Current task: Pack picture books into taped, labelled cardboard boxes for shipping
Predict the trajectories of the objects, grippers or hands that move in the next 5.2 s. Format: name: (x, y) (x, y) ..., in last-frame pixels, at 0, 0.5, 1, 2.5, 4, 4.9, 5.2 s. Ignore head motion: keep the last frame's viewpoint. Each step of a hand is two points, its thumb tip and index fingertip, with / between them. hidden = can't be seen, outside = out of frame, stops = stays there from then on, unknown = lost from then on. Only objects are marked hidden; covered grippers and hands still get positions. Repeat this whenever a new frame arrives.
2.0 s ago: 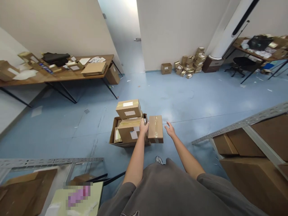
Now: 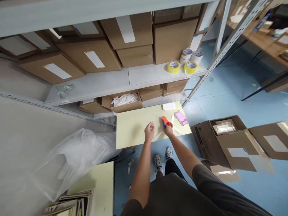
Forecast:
orange and blue tape dispenser: (166, 122) (165, 112) (168, 117) (159, 76) stops
left hand: (153, 125)/(153, 122) (153, 114)/(153, 111) (158, 111)/(159, 111) unknown
right hand: (164, 128)/(164, 127) (167, 119)/(167, 115) (170, 124)/(170, 117) (162, 80)/(162, 77) (167, 105)/(167, 97) (149, 111)/(149, 103) (133, 113)/(131, 106)

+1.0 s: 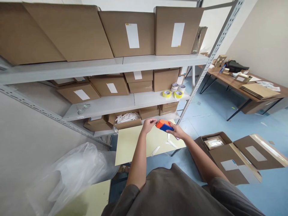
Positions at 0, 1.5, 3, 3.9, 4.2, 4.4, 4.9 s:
orange and blue tape dispenser: (165, 126) (157, 99) stops
right hand: (166, 130)/(166, 126) (159, 101)/(159, 99) (163, 117)/(164, 112) (151, 122)/(151, 116) (139, 123)/(137, 118) (130, 130)/(127, 124) (109, 154)/(103, 149)

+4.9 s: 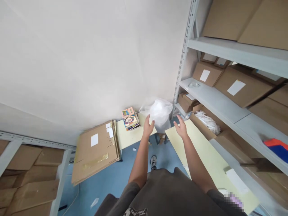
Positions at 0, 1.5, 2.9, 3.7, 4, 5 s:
small peach picture book: (128, 113) (120, 108) (220, 136) (215, 130) (218, 131) (223, 139)
left hand: (154, 120)/(150, 114) (117, 113)/(118, 113) (215, 139)/(218, 136) (211, 134)/(217, 130) (212, 134)/(217, 131) (215, 136)/(218, 131)
right hand: (174, 122)/(176, 115) (126, 110)/(129, 108) (214, 139)/(220, 136) (207, 133)/(214, 131) (208, 133)/(215, 131) (226, 146)/(230, 144)

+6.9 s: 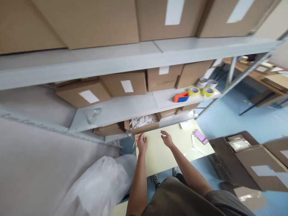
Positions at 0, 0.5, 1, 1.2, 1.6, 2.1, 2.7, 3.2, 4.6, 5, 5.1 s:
orange and blue tape dispenser: (181, 97) (181, 97) (180, 97) (182, 100) (186, 129) (189, 141) (192, 142) stops
white foam wrapping sheet: hidden hidden hidden hidden hidden hidden hidden hidden (95, 203) outside outside
left hand: (146, 137)/(145, 133) (175, 118)/(173, 115) (171, 123)/(168, 120) (170, 126)/(167, 122) (169, 136)/(168, 132) (175, 148)/(174, 145) (172, 144)/(166, 138) (154, 179)/(146, 175) (101, 195)/(102, 200) outside outside
right hand: (162, 136)/(160, 132) (191, 111)/(188, 106) (181, 101)/(180, 97) (183, 104)/(182, 100) (188, 133)/(187, 129) (191, 145)/(189, 141) (190, 133)/(187, 126) (169, 148)/(164, 141) (106, 196)/(101, 193) outside/(91, 200) (95, 215)/(94, 195)

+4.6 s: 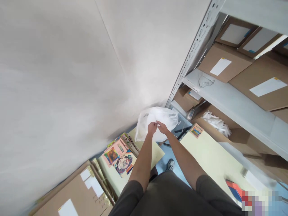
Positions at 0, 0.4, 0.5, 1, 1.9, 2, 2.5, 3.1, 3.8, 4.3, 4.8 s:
white foam wrapping sheet: (152, 122) (151, 128) (153, 128) (213, 125) outside (280, 183) (235, 163) (215, 161) (213, 161) (209, 162) (209, 162)
left hand: (157, 123)/(156, 126) (147, 123)/(148, 123) (148, 122)/(150, 122) (197, 126)/(201, 125) (241, 154)/(237, 149) (236, 152)/(231, 147) (203, 141)/(199, 139) (187, 149)/(182, 141) (192, 158)/(195, 150) (190, 158)/(192, 148) (191, 152)/(191, 143)
right hand: (157, 126)/(155, 122) (157, 130)/(159, 120) (159, 129)/(163, 120) (214, 143)/(209, 137) (287, 200)/(263, 181) (281, 196)/(259, 181) (237, 175)/(238, 173) (223, 173)/(226, 171) (205, 175)/(208, 169) (203, 176)/(205, 168) (208, 168)/(210, 161)

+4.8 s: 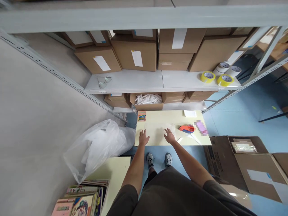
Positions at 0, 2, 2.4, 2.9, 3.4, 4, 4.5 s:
small peach picture book: (142, 116) (149, 130) (150, 130) (156, 129) (157, 130) stops
white foam wrapping sheet: (157, 133) (159, 133) (160, 132) (163, 131) stops
left hand: (148, 136)/(145, 130) (146, 136)/(145, 136) (147, 135)/(147, 135) (157, 136)/(158, 133) (154, 137)/(155, 133) (154, 135)/(153, 132) (156, 135)/(155, 133)
right hand: (165, 135)/(164, 129) (151, 135)/(150, 132) (149, 134)/(150, 131) unknown

